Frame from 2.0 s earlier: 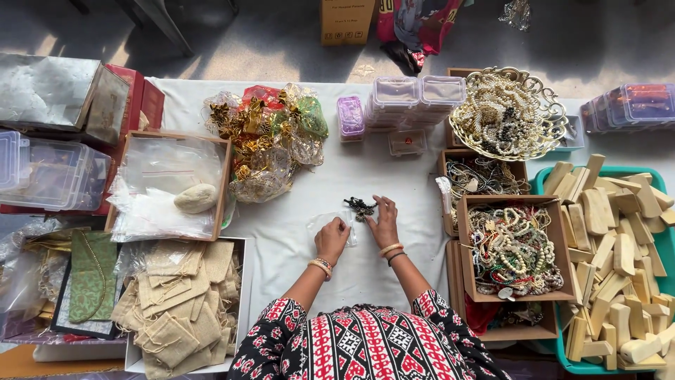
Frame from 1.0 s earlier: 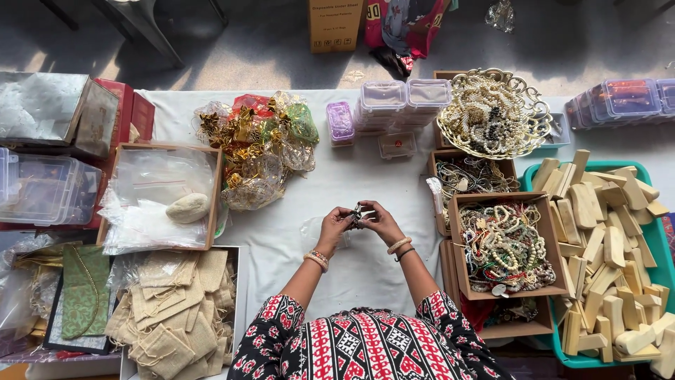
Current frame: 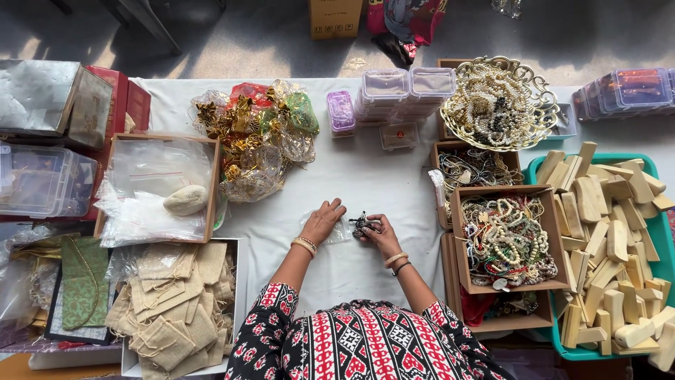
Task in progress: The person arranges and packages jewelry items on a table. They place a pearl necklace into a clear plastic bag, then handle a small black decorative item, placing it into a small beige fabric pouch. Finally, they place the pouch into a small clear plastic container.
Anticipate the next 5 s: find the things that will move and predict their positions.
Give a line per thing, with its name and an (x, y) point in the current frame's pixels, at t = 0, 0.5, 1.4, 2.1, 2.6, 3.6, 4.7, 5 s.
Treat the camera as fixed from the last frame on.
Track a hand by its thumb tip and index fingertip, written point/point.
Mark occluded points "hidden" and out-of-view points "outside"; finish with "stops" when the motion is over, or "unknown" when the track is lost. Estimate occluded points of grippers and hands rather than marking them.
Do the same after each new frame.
small clear plastic bag: (329, 228) (320, 224) (352, 233) (348, 234) (347, 233) (358, 224) (362, 221) (363, 220)
left hand: (335, 217)/(342, 213) (351, 227)/(338, 217) (347, 224)/(343, 224) (346, 223)/(345, 224) (348, 221)/(345, 223) (353, 227)/(358, 216) (359, 224)/(362, 216) (358, 222)/(360, 211)
right hand: (364, 228)/(366, 217) (363, 221)/(363, 213) (361, 228)/(355, 222) (351, 230)/(352, 229) (353, 228)/(354, 226) (367, 224)/(375, 211) (364, 227)/(365, 221) (361, 223)/(364, 215)

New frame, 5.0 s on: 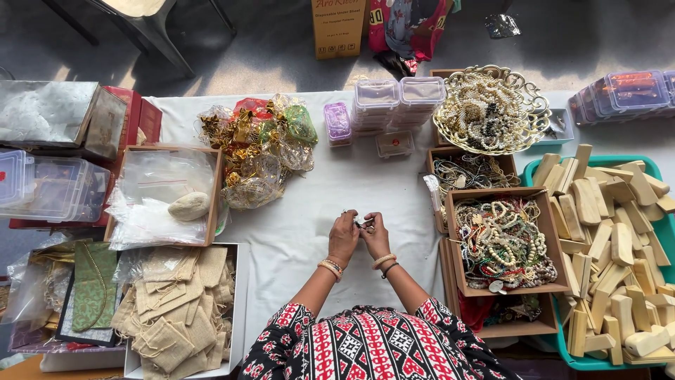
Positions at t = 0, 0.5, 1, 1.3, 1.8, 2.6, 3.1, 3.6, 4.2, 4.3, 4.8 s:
black corded jewelry piece: (364, 224) (349, 222) (345, 221) (339, 226) (334, 221) (344, 221) (346, 216) (345, 219) (349, 219) (349, 218) (355, 215)
small clear plastic bag: (360, 224) (345, 223) (343, 221) (339, 224) (334, 221) (344, 214) (346, 212) (345, 213) (349, 219) (349, 219) (355, 217)
left hand: (354, 225)/(356, 214) (333, 231)/(328, 216) (338, 248)/(332, 236) (339, 249)/(334, 238) (339, 248)/(336, 239) (340, 214)/(340, 213) (333, 208)/(332, 214) (332, 212)/(332, 209) (337, 215)/(335, 213) (337, 212)/(336, 213) (343, 223)/(342, 205)
right hand: (359, 226)/(362, 219) (361, 224)/(361, 222) (352, 226)/(362, 217) (345, 232)/(344, 223) (344, 227)/(344, 216) (356, 212)/(362, 199) (359, 208)/(354, 208) (364, 211)/(362, 208) (363, 213)/(362, 212) (363, 212)/(361, 213) (372, 211)/(370, 203)

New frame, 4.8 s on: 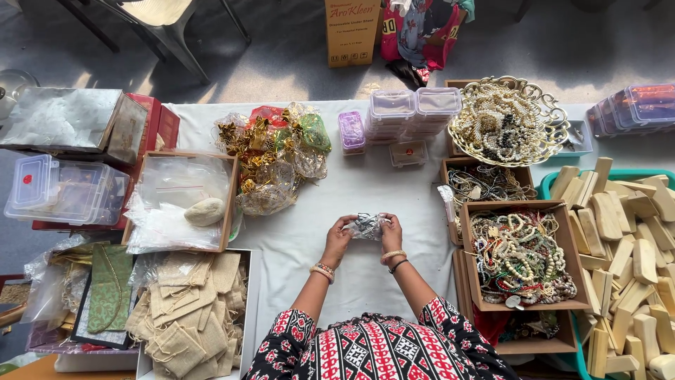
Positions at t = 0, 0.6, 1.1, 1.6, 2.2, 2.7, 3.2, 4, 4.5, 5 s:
black corded jewelry piece: (365, 224) (363, 227) (361, 227) (363, 226) (364, 231) (382, 239) (387, 238) (367, 217) (369, 216) hidden
small clear plastic bag: (365, 226) (361, 230) (360, 231) (362, 230) (363, 233) (382, 242) (387, 242) (366, 218) (369, 214) (370, 228)
beige fabric drawstring pouch: (187, 269) (187, 269) (187, 269) (187, 269) (248, 261) (343, 240) (345, 242) (350, 244) (335, 236) (339, 237)
left hand: (353, 232)/(352, 214) (352, 240)/(354, 220) (286, 282)/(289, 274) (214, 295)/(211, 293) (229, 272)/(229, 267) (333, 240)/(332, 241) (337, 223)/(348, 215) (346, 230)/(349, 226) (357, 231)/(360, 228) (361, 234)/(364, 225)
right hand: (381, 220)/(380, 213) (371, 224)/(372, 216) (370, 225)/(370, 218) (372, 223)/(371, 217) (372, 226)/(371, 221) (388, 240)/(395, 224) (393, 244)/(401, 221) (374, 218)/(375, 198) (368, 223)/(365, 203) (367, 231)/(370, 223)

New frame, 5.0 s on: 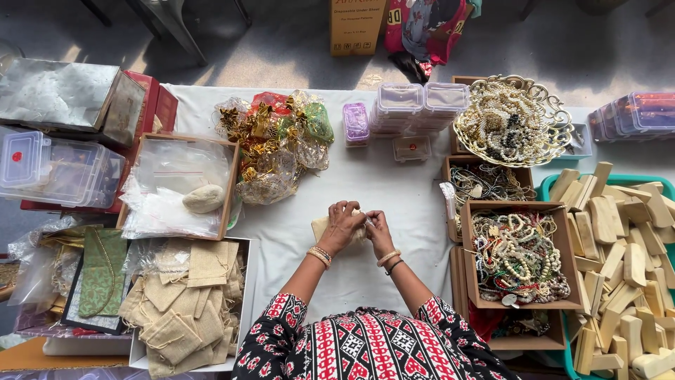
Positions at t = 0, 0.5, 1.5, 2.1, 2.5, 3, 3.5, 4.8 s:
beige fabric drawstring pouch: (337, 228) (347, 237) (338, 243) (335, 238) (337, 232) (352, 221) (355, 217) (358, 228)
left hand: (361, 225)/(365, 217) (350, 216)/(351, 214) (345, 208)/(346, 209) (340, 216)/(340, 217) (334, 210)/(334, 211) (345, 210)/(344, 207) (346, 217)/(343, 215) (355, 219)/(352, 217)
right hand: (366, 223)/(369, 215) (364, 224)/(365, 215) (345, 233)/(351, 216) (343, 235)/(346, 212) (349, 231)/(349, 202) (363, 213)/(363, 204) (367, 216)/(370, 208) (362, 222)/(362, 218)

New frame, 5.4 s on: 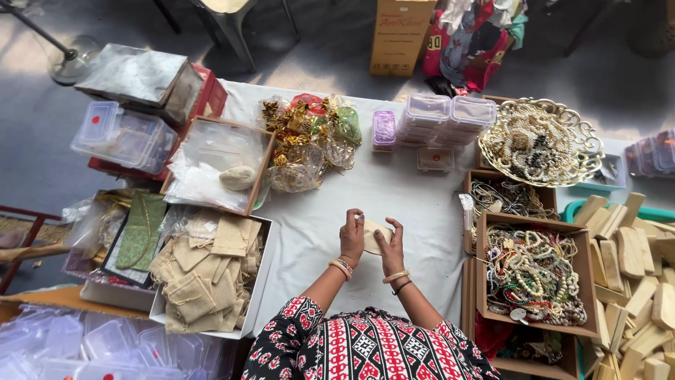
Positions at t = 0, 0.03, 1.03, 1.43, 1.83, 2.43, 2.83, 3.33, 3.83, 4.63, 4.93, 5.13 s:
beige fabric drawstring pouch: (376, 236) (375, 237) (384, 252) (385, 251) (386, 250) (381, 249) (378, 248) (384, 251) (396, 261) (354, 232) (359, 232) (363, 231)
small clear hinged plastic container: hidden hidden hidden hidden hidden hidden outside (268, 308) (358, 231) stops
left hand: (361, 216)/(360, 213) (361, 216)/(359, 214) (153, 319)/(147, 317) (126, 359)/(92, 367) (125, 360)/(91, 366) (208, 379)/(189, 377) outside (273, 317)/(263, 300) (338, 237)/(350, 228) (341, 222)/(341, 217) (352, 242)/(348, 226) (353, 240)/(353, 232)
right hand: (375, 231)/(384, 219) (376, 231)/(385, 220) (390, 245)/(395, 239) (392, 245)/(396, 239) (392, 245)/(397, 238) (388, 243)/(392, 236) (384, 242)/(389, 235) (392, 246)/(395, 240) (400, 259)/(415, 246) (363, 240)/(361, 230) (369, 237)/(366, 229) (372, 235)/(369, 224)

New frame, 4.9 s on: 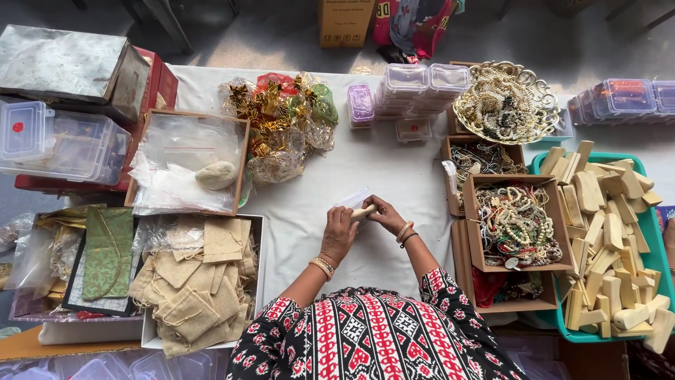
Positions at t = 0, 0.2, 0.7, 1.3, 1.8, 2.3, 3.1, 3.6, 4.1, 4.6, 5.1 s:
left hand: (356, 224)/(351, 209) (354, 222)/(354, 214) (349, 223)/(347, 213) (350, 224)/(353, 219) (349, 219)/(349, 213) (352, 225)/(352, 215) (358, 235)/(356, 229) (348, 228)/(341, 214) (353, 219)/(342, 199) (357, 227)/(358, 212) (349, 210)/(336, 197)
right hand: (368, 217)/(364, 209) (370, 214)/(365, 204) (362, 206)/(360, 201) (363, 206)/(363, 201) (362, 206)/(363, 202) (364, 210)/(364, 206) (362, 209)/(369, 194) (371, 202)/(371, 197) (367, 228)/(367, 211) (363, 222)/(368, 211) (371, 223)/(373, 200)

